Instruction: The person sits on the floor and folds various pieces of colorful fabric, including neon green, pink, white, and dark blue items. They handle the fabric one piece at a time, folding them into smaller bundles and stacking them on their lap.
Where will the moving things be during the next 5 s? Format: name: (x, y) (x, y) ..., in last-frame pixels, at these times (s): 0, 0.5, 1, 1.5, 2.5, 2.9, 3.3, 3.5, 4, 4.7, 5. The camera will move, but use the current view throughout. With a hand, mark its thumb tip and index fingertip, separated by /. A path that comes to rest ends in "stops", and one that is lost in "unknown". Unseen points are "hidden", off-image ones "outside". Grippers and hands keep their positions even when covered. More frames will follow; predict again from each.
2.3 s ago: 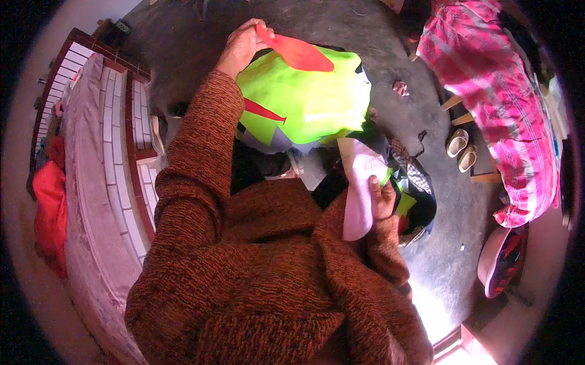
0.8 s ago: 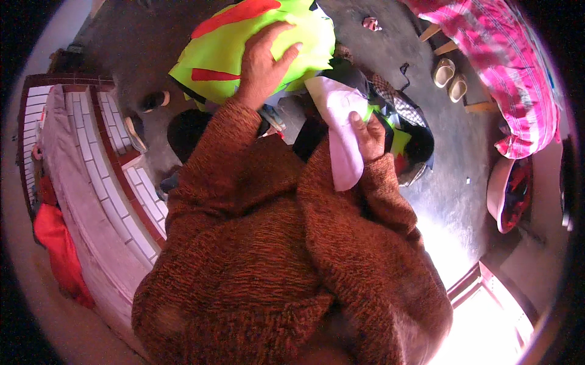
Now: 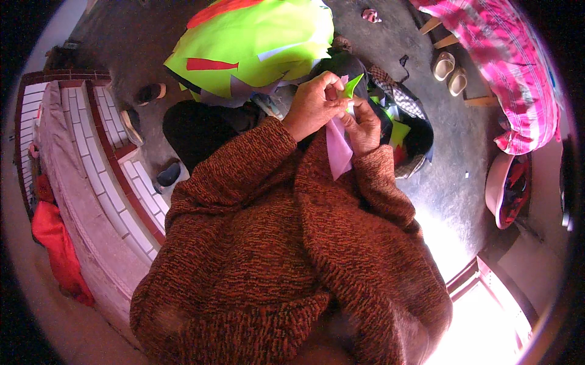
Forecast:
pink fabric piece: (337, 137) (337, 137) (335, 135) (322, 80) (220, 45) (220, 46) (231, 47) stops
neon green fabric piece: (351, 87) (350, 89) (349, 94) (358, 103) (356, 100) (358, 100) (354, 102) (352, 99) (342, 103) (333, 111) (332, 108)
left hand: (347, 103)/(339, 92) (345, 100)/(336, 88) (337, 97)/(334, 96) (312, 50)/(314, 48) (186, 47)/(182, 45) (194, 47)/(176, 40) (234, 38)/(218, 21) (244, 40)/(232, 21) (292, 58)/(282, 40) (343, 98)/(333, 102) (339, 93)/(329, 99)
right hand: (337, 112)/(342, 102) (349, 106)/(342, 100) (349, 107)/(344, 100) (371, 104)/(364, 95) (386, 105)/(379, 96) (383, 108)/(379, 100) (386, 104)/(379, 96) (379, 106)/(376, 97) (362, 108)/(362, 104) (343, 115)/(344, 104) (341, 113)/(338, 105)

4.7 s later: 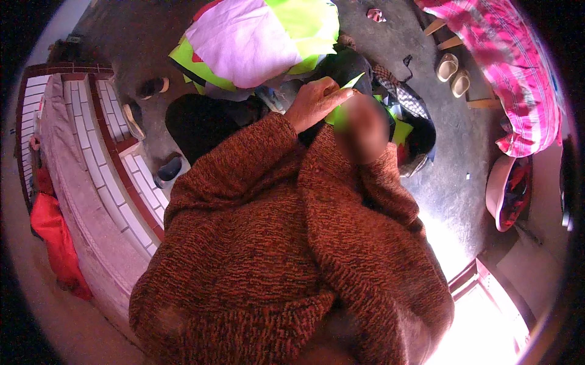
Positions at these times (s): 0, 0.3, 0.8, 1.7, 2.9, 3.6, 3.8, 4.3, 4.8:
neon green fabric piece: (339, 105) (338, 102) (329, 77) (320, 19) (299, 14) stops
small white fabric piece: hidden hidden (358, 93) (374, 105) (361, 102) (317, 73) (279, 31) (210, 19) hidden
left hand: (348, 94)/(337, 98) (344, 90)/(333, 95) (327, 67)/(331, 67) outside (331, 53)/(335, 40) (309, 62)/(317, 50) (273, 22)/(277, 9) (201, 28)/(185, 21) (255, 15)/outside
right hand: (347, 111)/(348, 100) (345, 109)/(343, 101) (368, 100)/(365, 93) (390, 109)/(387, 96) (385, 100)/(375, 83) (374, 96)/(370, 85) (376, 97)/(375, 90) (376, 97)/(375, 94) (394, 126)/(392, 123)

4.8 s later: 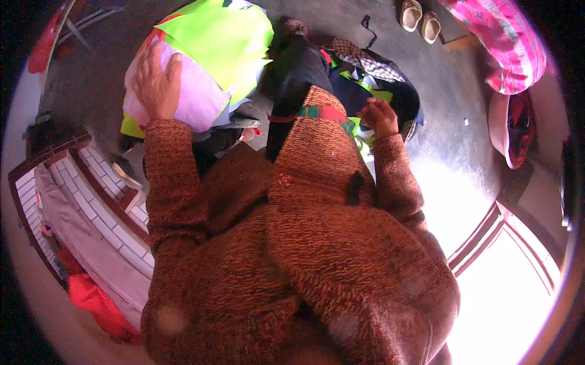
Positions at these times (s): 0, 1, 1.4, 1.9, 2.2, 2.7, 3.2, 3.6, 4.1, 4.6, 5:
dark blue fabric piece: (352, 91) (352, 91) (334, 89) (351, 90) (347, 82) (339, 83) (364, 100) (392, 98) (445, 104) (452, 108) (441, 100)
white fabric piece: hidden hidden hidden hidden hidden hidden hidden hidden hidden (406, 148) (395, 150)
long neon green fabric piece: hidden hidden hidden hidden hidden hidden hidden (371, 122) (416, 135) (428, 129) (421, 125)
bundle of mixed fabric scraps: (379, 95) (379, 95) (379, 95) (372, 91) (372, 79) (362, 86) (383, 94) (388, 114) (427, 129) (430, 129) (419, 128)
red and green strap: (315, 112) (315, 112) (315, 112) (315, 112) (315, 112) (315, 112) (315, 112) (315, 112) (321, 105) (300, 99) (274, 111)
left hand: (175, 57)/(156, 43) (168, 63)/(155, 46) (168, 60)/(156, 43) (172, 59)/(156, 42) (171, 61)/(156, 42) (171, 61)/(159, 45) (174, 61)/(156, 46) (171, 61)/(148, 50) (307, 112)/(304, 97) (257, 113)/(252, 116) (266, 120)/(260, 118)
right hand: (369, 104)/(367, 100) (355, 121)/(372, 115) (335, 130)/(340, 126) (369, 124)/(378, 119) (365, 108)/(370, 106) (361, 101)/(367, 97) (380, 111)/(385, 102) (416, 116)/(416, 96) (469, 137)/(458, 115) (466, 131)/(461, 113) (448, 118)/(439, 98)

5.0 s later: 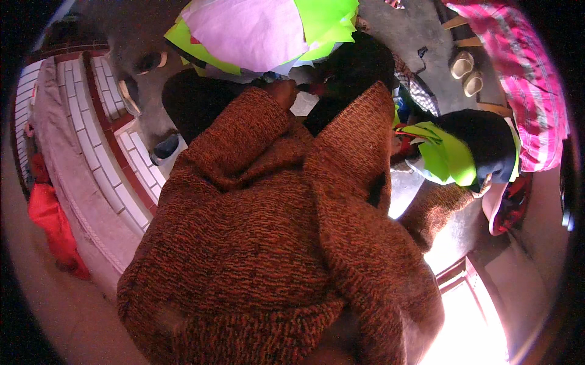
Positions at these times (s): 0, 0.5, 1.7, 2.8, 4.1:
dark blue fabric piece: (477, 141) (450, 92) (416, 124) (359, 80) (273, 8)
white fabric piece: (419, 167) (389, 164) hidden (377, 175) (382, 153)
long neon green fabric piece: (448, 155) (422, 140) (391, 198) (367, 155) (397, 108)
bundle of mixed fabric scraps: (457, 153) (436, 131) (415, 203) (405, 172) (386, 128)
left hand: (307, 92)/(300, 89) (298, 102)/(296, 96) (381, 70)/(384, 79) (304, 17)/(315, 15) outside
right hand: (473, 158)/(470, 140) (455, 143)/(451, 122) (436, 131)/(423, 101) (411, 133)/(403, 95) (405, 119)/(397, 95)

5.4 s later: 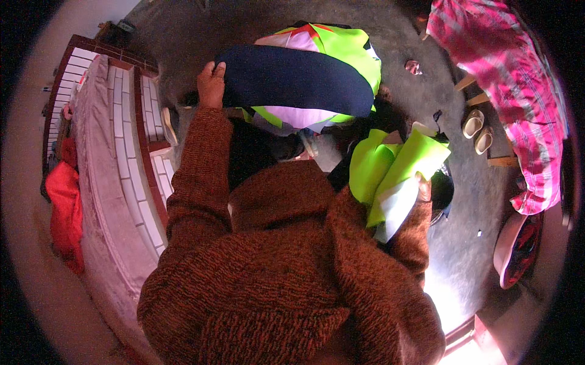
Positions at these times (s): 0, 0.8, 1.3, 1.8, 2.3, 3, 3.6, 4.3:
dark blue fabric piece: (292, 79) (308, 84) stops
white fabric piece: (397, 206) (398, 205) (391, 204) (391, 205) (389, 180) (360, 28) (340, 48) (340, 48)
long neon green fabric piece: (409, 166) (412, 163) (409, 163) (418, 156) (420, 151) hidden hidden (402, 176)
bundle of mixed fabric scraps: (384, 173) (384, 170) (380, 169) (393, 171) (406, 160) hidden hidden (378, 177)
left hand: (224, 63)/(214, 61) (340, 95)/(343, 70) (383, 139)/(388, 126) (397, 191)/(389, 174) (381, 152)/(379, 153) (334, 22)/(330, 24) (332, 58)/(333, 42) (389, 165)/(389, 155)
right hand: (412, 178)/(403, 158) (417, 177)/(410, 154) (409, 172)/(408, 156) (411, 167)/(410, 149) (413, 163)/(411, 149) unknown

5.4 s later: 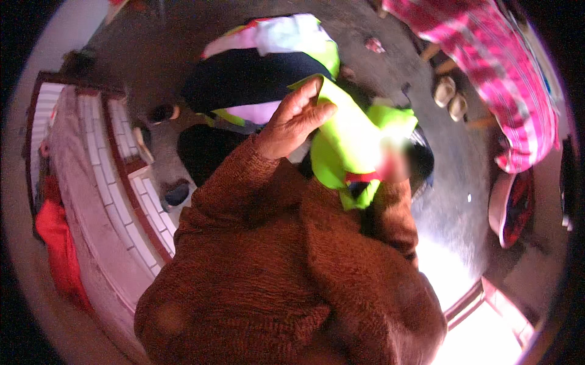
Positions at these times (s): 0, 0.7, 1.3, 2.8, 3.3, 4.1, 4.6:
long neon green fabric piece: (347, 126) (228, 35) (229, 43) stops
bundle of mixed fabric scraps: (356, 172) (359, 150) hidden (354, 149) (361, 151) (358, 145) (354, 144)
left hand: (333, 107)/(340, 96) (213, 34)/(213, 33) (220, 57)/(214, 43) (315, 87)/(310, 69) (365, 142)/(371, 122) (355, 114)/(351, 108) (360, 119)/(357, 98)

